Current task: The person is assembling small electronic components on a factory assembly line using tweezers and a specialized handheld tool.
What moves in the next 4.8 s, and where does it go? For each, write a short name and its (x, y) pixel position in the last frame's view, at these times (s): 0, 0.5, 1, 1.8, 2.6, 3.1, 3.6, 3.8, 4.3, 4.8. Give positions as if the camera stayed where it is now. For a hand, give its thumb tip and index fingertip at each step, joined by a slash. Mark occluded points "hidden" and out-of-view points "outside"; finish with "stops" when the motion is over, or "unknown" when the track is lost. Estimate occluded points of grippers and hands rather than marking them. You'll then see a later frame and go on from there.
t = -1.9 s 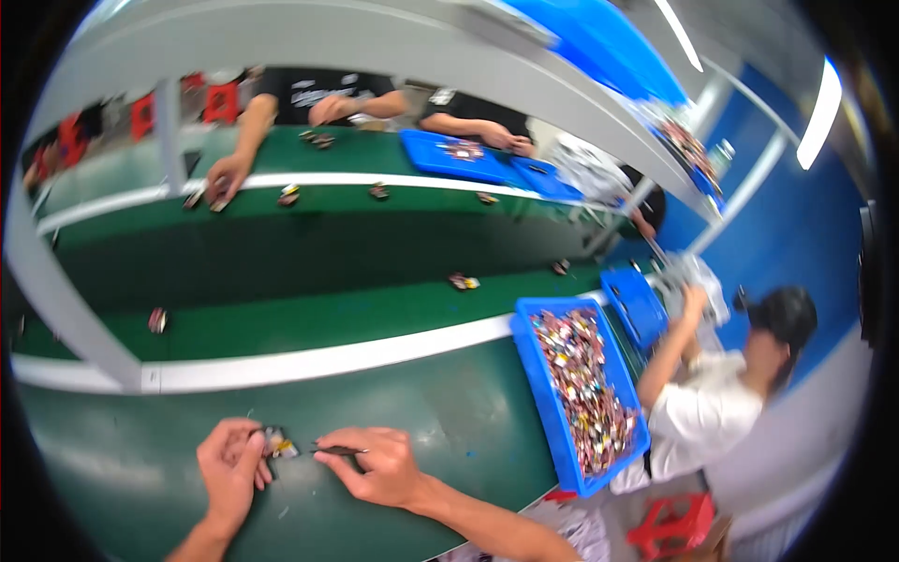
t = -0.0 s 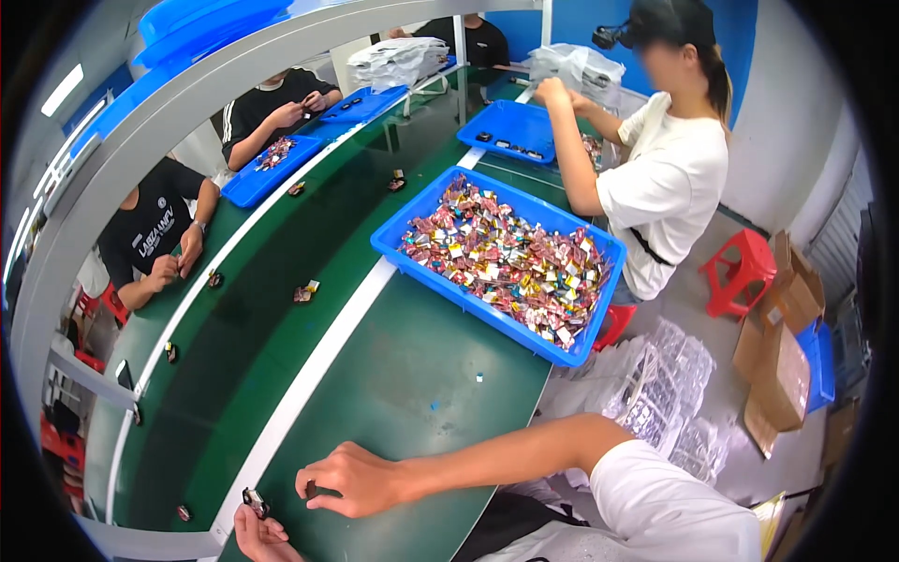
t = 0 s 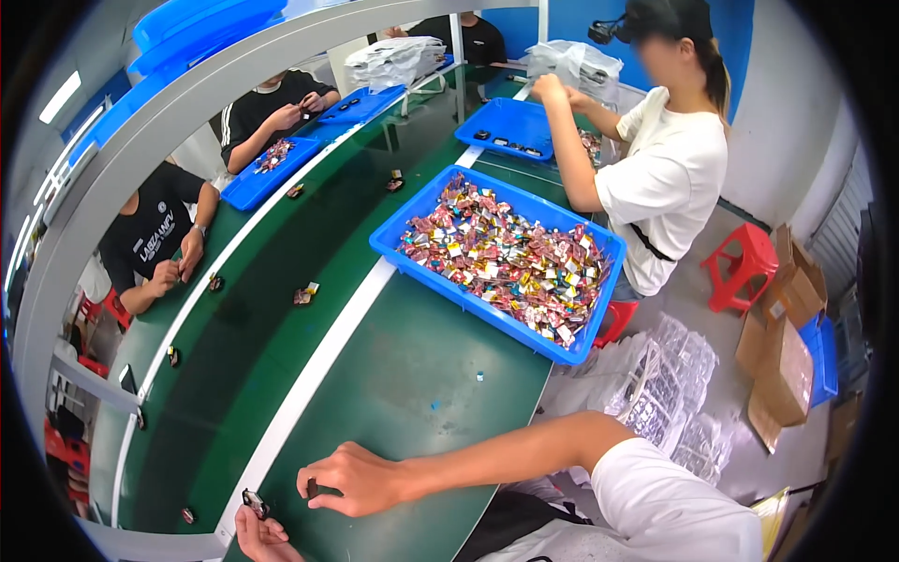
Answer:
black tweezers: (322, 490) (306, 471) (312, 478) (334, 445) (328, 449) (314, 446) (315, 440) (319, 435) (328, 425) (334, 427)
small black module with battery: (254, 503) (256, 463) (281, 484) (312, 462) (310, 464) (300, 463) (298, 462) (302, 460) (309, 452) (311, 454)
left hand: (248, 509)/(251, 502) (240, 467)/(245, 463) (266, 490)/(265, 485) (297, 467)/(295, 462) (298, 468)/(297, 465) (290, 468)/(288, 462) (290, 469)/(290, 457) (292, 468)/(290, 454) (297, 463)/(290, 448) (303, 466)/(293, 450)
right hand: (313, 503)/(314, 493) (308, 493)/(307, 480) (311, 494)/(306, 483) (328, 459)/(324, 449) (323, 462)/(359, 460) (313, 460)/(312, 450) (310, 457)/(310, 447) (316, 454)/(314, 442) (319, 449)/(317, 435) (330, 444)/(327, 434)

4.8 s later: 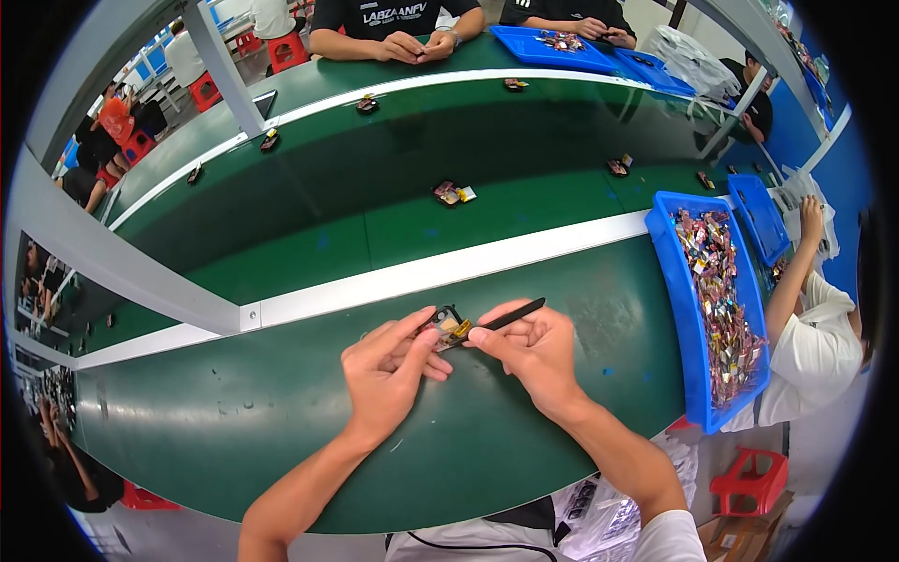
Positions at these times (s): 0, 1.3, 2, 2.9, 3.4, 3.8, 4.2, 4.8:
black tweezers: (499, 322) (507, 351) (502, 348) (500, 340) (483, 342) (470, 334) (468, 336) (548, 310)
small black module with battery: (448, 327) (444, 340) (441, 341) (395, 279) (352, 253) (322, 235) (297, 219) (297, 219)
small black module with battery: (452, 194) (452, 194) (452, 194) (452, 194) (452, 194) (369, 218) (415, 263) (503, 318)
left hand: (430, 333)/(431, 308) (433, 332)/(451, 317) (436, 332)/(448, 314) (382, 272)/(388, 264) (322, 181)/(315, 178) (341, 200)/(333, 204) (350, 229)/(351, 234) (478, 303)/(477, 304)
right hand: (480, 334)/(482, 321) (475, 354)/(484, 350) (476, 354)/(485, 350) (478, 338)/(485, 333) (467, 338)/(476, 333) (453, 332)/(464, 324) (448, 340)/(463, 331) (522, 316)/(532, 311)

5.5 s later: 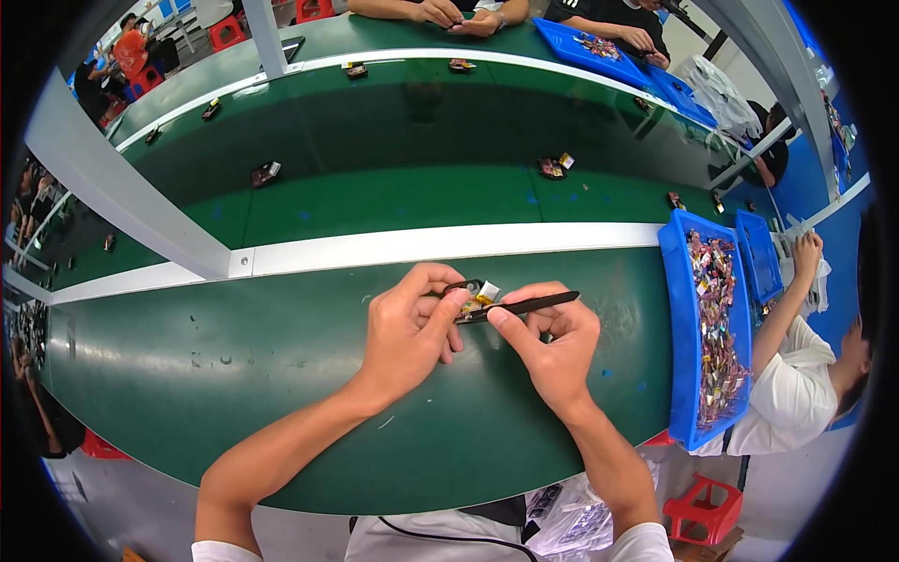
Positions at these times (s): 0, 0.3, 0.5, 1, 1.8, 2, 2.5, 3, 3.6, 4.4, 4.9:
black tweezers: (524, 306) (526, 300) (527, 301) (522, 327) (532, 346) (537, 346) (546, 340) (561, 347) (555, 360) (550, 333) (545, 331)
small black module with battery: (473, 299) (476, 299) (477, 299) (465, 336) (488, 329) (503, 327) (527, 323) (555, 318) (576, 332) (448, 168) (448, 168)
small black module with battery: (555, 167) (555, 167) (555, 167) (555, 167) (555, 167) (555, 167) (555, 167) (555, 167) (555, 167) (555, 167) (521, 170)
left hand: (460, 295)/(459, 286) (464, 300)/(465, 287) (463, 298)/(463, 288) (438, 324)/(444, 313) (453, 332)/(460, 312) (460, 331)/(466, 311) (471, 329)/(477, 311) (491, 328)/(495, 309) (501, 337)/(504, 316) (473, 150)/(469, 138) (470, 170)/(454, 164)
right hand: (497, 313)/(509, 300) (504, 308)/(509, 293) (502, 309)/(507, 296) (492, 335)/(501, 325) (496, 350)/(505, 344) (501, 350)/(512, 347) (514, 347)/(525, 337) (530, 351)/(537, 347) (530, 358)/(535, 357) (533, 332)/(545, 325) (528, 330)/(542, 320)

